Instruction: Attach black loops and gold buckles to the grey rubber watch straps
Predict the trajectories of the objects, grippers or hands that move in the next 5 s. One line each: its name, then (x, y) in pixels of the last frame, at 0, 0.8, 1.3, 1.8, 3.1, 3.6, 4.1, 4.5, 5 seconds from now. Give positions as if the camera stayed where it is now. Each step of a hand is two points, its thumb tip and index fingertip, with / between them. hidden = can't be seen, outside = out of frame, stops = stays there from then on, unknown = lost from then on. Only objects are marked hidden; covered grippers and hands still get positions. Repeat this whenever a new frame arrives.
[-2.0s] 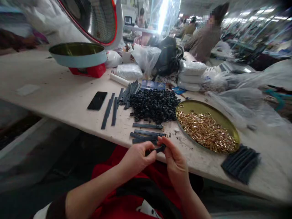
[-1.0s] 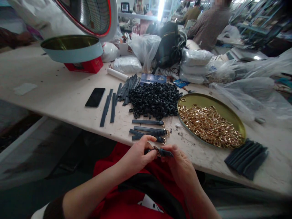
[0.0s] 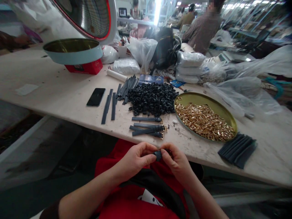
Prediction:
black smartphone: (96, 97) (96, 97) (96, 97) (96, 97) (96, 97) (97, 96) (106, 92) stops
bunch of buckled grey straps: (147, 128) (147, 128) (147, 128) (147, 128) (78, 87) (78, 96) stops
grey rubber watch strap: (156, 156) (155, 147) (155, 145) (158, 150) hidden hidden hidden hidden hidden
grey rubber watch strap: (105, 111) (105, 111) (105, 111) (105, 111) (105, 111) (105, 111) (105, 111) (105, 113) (107, 101)
left hand: (157, 157)/(157, 153) (156, 149)/(151, 157) (155, 148)/(153, 153) (158, 152)/(155, 156) (77, 92)/(74, 90) (103, 100)/(96, 95) (110, 92)/(108, 90) (108, 107)/(105, 108) (108, 108)/(108, 105)
right hand: (162, 151)/(160, 154) (160, 149)/(158, 150) (160, 147)/(157, 147) (163, 150)/(160, 147) unknown

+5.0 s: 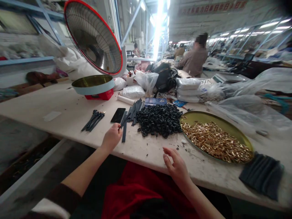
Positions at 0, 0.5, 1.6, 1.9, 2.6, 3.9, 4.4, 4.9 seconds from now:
grey rubber watch strap: (121, 124) (149, 162) (157, 171) (166, 162) (167, 154) (169, 156) (171, 168) (166, 162)
gold buckle: hidden hidden hidden hidden hidden (179, 151) (177, 163) (170, 159)
left hand: (121, 131)/(121, 128) (156, 156)/(158, 155) (161, 162)/(167, 155) (165, 165)/(165, 173) (167, 155)/(169, 158) (169, 159)/(170, 165) (170, 169)/(172, 176) (165, 163)/(167, 170)
right hand: (165, 154)/(163, 148) (167, 137)/(165, 137) (174, 152)/(175, 154) (175, 157)/(173, 152) (172, 159)/(172, 148) (186, 152)/(180, 150) (178, 163)/(175, 158) (170, 160)/(167, 154)

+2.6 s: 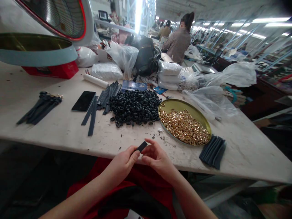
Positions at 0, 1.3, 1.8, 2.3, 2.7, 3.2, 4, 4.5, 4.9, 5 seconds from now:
grey rubber watch strap: (139, 149) (140, 151) (142, 164) (138, 159) (140, 156) (141, 161) (142, 168) (139, 150) (135, 144) (137, 143)
gold buckle: hidden (153, 146) (148, 159) (142, 156) (137, 156) (136, 164) (138, 170) hidden hidden hidden
left hand: (139, 151)/(142, 153) (140, 156)/(142, 162) (141, 167)/(142, 173) (136, 161)/(139, 166) (138, 162)/(138, 163) (139, 168)/(137, 172) (143, 177)/(135, 180) (140, 150)/(138, 156) (137, 144)/(135, 149) (136, 143)/(135, 149)
right hand: (144, 155)/(146, 141) (159, 147)/(154, 145) (149, 160)/(148, 153) (142, 157)/(139, 149) (140, 158)/(142, 156) (142, 163)/(140, 164) (141, 173)/(143, 173) (163, 127)/(162, 129) (149, 130)/(149, 132) (149, 134)/(149, 134)

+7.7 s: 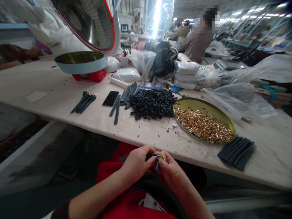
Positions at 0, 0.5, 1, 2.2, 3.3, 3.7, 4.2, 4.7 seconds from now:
grey rubber watch strap: (151, 157) (150, 154) (155, 153) (165, 212) (158, 141) (149, 137) (151, 135) (151, 135)
grey rubber watch strap: (117, 112) (117, 112) (117, 112) (117, 112) (117, 112) (114, 112) (131, 128) (152, 167)
gold buckle: (162, 158) (158, 155) (165, 151) hidden hidden hidden (167, 138) (167, 138)
left hand: (156, 157)/(155, 155) (155, 154)/(152, 152) (154, 154)/(154, 153) outside/(169, 217) (155, 143)/(152, 141) (115, 118)/(112, 116) (103, 145)/(104, 138) (164, 183)/(165, 168)
right hand: (160, 160)/(165, 162) (155, 157)/(156, 157) (156, 150)/(158, 146) outside (165, 142)/(165, 141) (164, 139)/(164, 136) (175, 139)/(174, 135) (174, 124)/(171, 120)

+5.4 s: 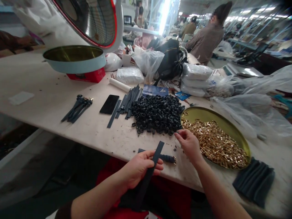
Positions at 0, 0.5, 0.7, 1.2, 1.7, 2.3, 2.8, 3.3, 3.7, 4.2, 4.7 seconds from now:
grey rubber watch strap: (150, 172) (156, 148) (156, 154) (163, 159) (166, 145) (159, 155) (160, 178) (161, 176) (162, 176) (158, 155) (161, 158)
small black loop: (176, 133) (166, 145) (164, 151) hidden hidden hidden hidden hidden hidden hidden hidden
gold buckle: hidden hidden hidden hidden hidden (165, 158) (157, 173) (156, 171) (158, 173) hidden hidden
small black loop: hidden hidden hidden hidden hidden hidden hidden hidden hidden (170, 134) (168, 152)
left hand: (158, 166)/(162, 158) (156, 149)/(155, 156) (154, 157)/(152, 164) (159, 160)/(159, 153) (163, 147)/(159, 155) (162, 159)/(160, 161) (157, 180)/(160, 181) (160, 175)/(157, 180) (162, 180)/(156, 184) (159, 158)/(159, 160) (164, 157)/(162, 164)
right hand: (175, 133)/(178, 135) (170, 143)/(166, 140) (166, 150)/(164, 146) (161, 161)/(168, 147) (194, 128)/(192, 131) (163, 163)/(163, 159) (161, 174)/(162, 169) (164, 171)/(161, 174) (160, 175)/(162, 175) (172, 133)/(173, 133) (171, 154)/(170, 151)

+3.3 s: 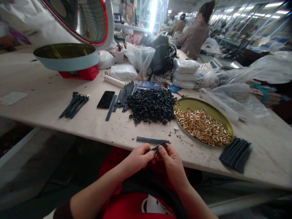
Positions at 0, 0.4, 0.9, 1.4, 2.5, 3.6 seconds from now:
grey rubber watch strap: (156, 150) (157, 152) (153, 137) (156, 137) (153, 149) (157, 153)
gold buckle: (153, 149) (154, 151) hidden hidden (158, 147) hidden
small black loop: hidden hidden (164, 121) (163, 133) (157, 151) hidden
left hand: (156, 151)/(154, 157) (158, 155)/(153, 160) (155, 139)/(155, 142) (159, 137)/(157, 144) (155, 148)/(152, 149) (160, 155)/(159, 156)
right hand: (159, 148)/(157, 151) (156, 152)/(159, 153) (165, 120)/(167, 120) (165, 133)/(165, 133) (157, 154)/(157, 149) (161, 149)/(159, 149)

